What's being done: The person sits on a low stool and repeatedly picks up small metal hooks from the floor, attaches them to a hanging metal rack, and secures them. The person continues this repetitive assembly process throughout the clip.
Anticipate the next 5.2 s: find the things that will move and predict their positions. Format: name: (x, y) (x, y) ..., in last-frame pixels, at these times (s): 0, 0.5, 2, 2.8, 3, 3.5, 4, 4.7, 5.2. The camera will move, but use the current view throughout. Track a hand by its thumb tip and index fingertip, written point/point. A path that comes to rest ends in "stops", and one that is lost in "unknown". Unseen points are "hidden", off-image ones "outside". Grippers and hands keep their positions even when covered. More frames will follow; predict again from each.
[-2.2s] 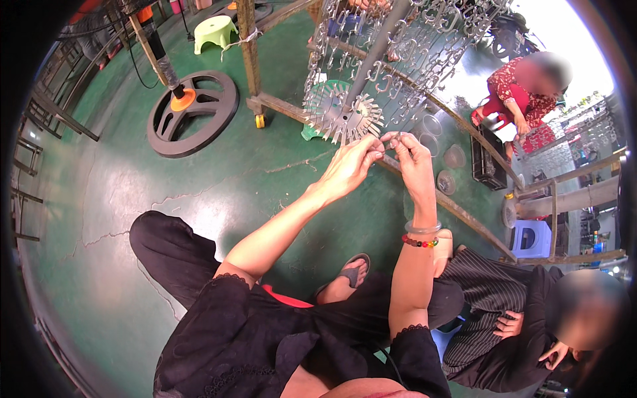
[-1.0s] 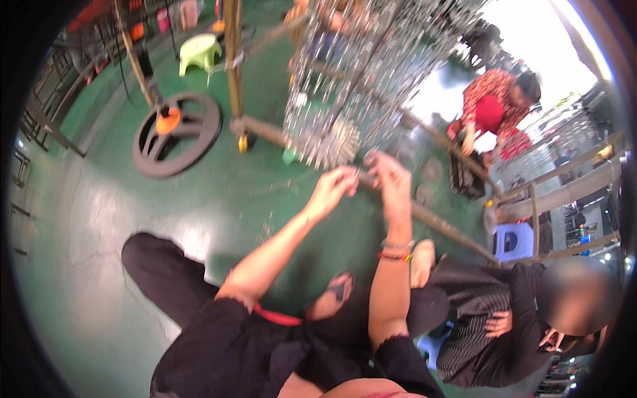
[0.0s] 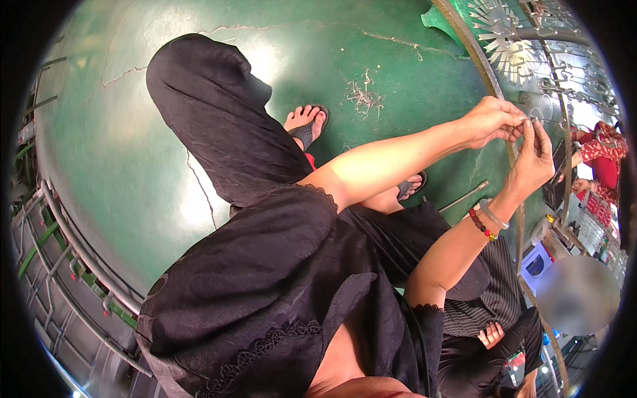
chain of metal S-hooks: (567, 101) (555, 102) hidden (556, 110) (557, 113) (562, 113) (573, 95) (576, 82) (575, 81)
thin wire hook: hidden hidden hidden (461, 94) (496, 97) (498, 109) (495, 77) (499, 66) (498, 65)
left hand: (521, 119)/(524, 122) (453, 103)/(456, 101) (351, 127)/(348, 121) (448, 95)/(449, 94) (484, 101)/(483, 100) (491, 111)/(489, 109) (478, 75)/(478, 66) (489, 56)/(489, 58) (488, 59)/(490, 60)
right hand: (529, 122)/(533, 121) (532, 111)/(531, 116) (537, 102)/(539, 106) (516, 110)/(516, 109) (514, 113)/(512, 112) (513, 116)/(513, 114) (514, 90)/(514, 91) (511, 72)/(512, 74) (510, 68)/(509, 70)

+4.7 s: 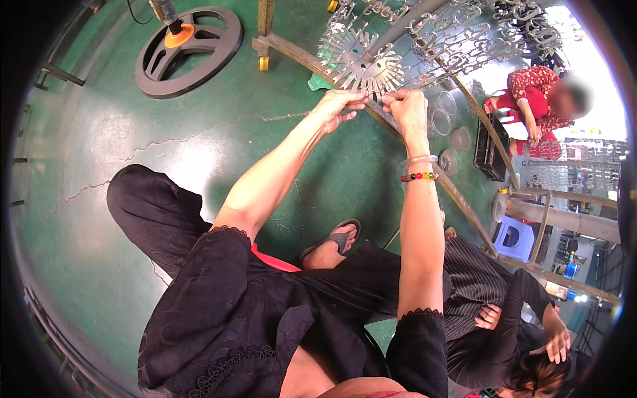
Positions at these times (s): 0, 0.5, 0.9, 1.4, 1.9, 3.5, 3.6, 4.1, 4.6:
chain of metal S-hooks: hidden hidden hidden hidden (478, 60) (449, 66) (449, 66) (420, 89) hidden
left hand: (363, 94)/(366, 95) (364, 97)/(367, 97) (363, 97)/(365, 97) (362, 99)/(365, 99) (362, 100)/(365, 101) (352, 92)/(361, 87) (353, 92)/(363, 87) (353, 91)/(365, 88) (289, 139)/(293, 132)
right hand: (386, 97)/(388, 98) (384, 95)/(385, 96) (385, 95)/(387, 97) (381, 97)/(385, 97) (417, 85)/(419, 83) (391, 95)/(394, 94) (391, 96)/(394, 95) (387, 97)/(389, 99) (390, 107)/(391, 107)

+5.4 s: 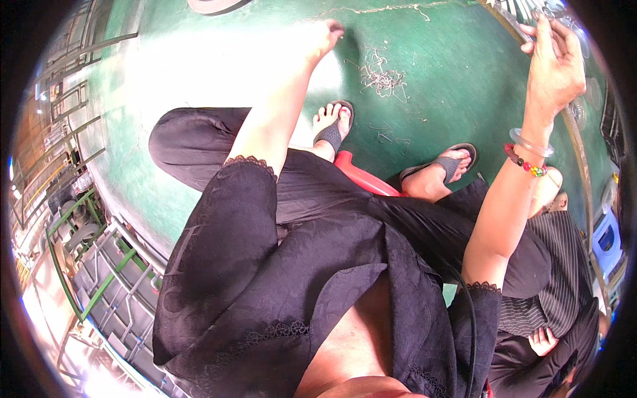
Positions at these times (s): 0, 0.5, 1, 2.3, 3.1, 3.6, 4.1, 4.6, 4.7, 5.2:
thin wire hook: hidden hidden hidden hidden (511, 39) (490, 4) outside (498, 1) hidden hidden
left hand: (344, 30)/(339, 27) (376, 74)/(371, 60) (390, 65)/(386, 51) (358, 53)/(357, 48) (504, 45)/(505, 45) (465, 1)/outside outside outside (493, 12)/(502, 20) (455, 55)/(457, 59)
right hand: (539, 18)/(538, 17) (541, 22)/(542, 21) (540, 19)/(543, 18) (535, 24)/(534, 22) (527, 45)/(523, 39) (514, 9)/(514, 10) outside (509, 2)/(512, 8) (522, 10)/(518, 12) (524, 13)/(525, 13)

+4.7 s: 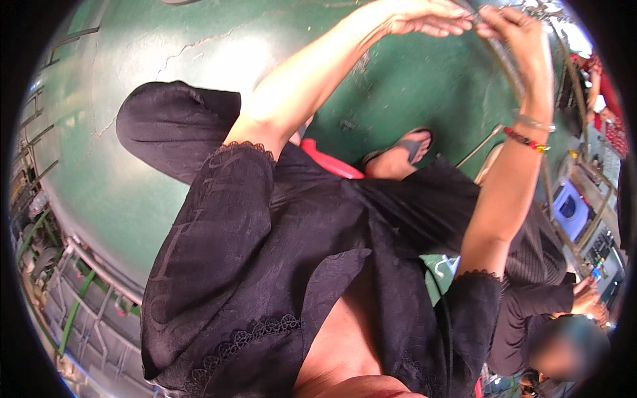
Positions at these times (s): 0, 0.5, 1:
left hand: (460, 11)/(466, 18) (420, 46)/(421, 50) (359, 77)/(363, 74)
right hand: (486, 11)/(482, 12) (488, 13)/(489, 14) (498, 21)/(502, 20)

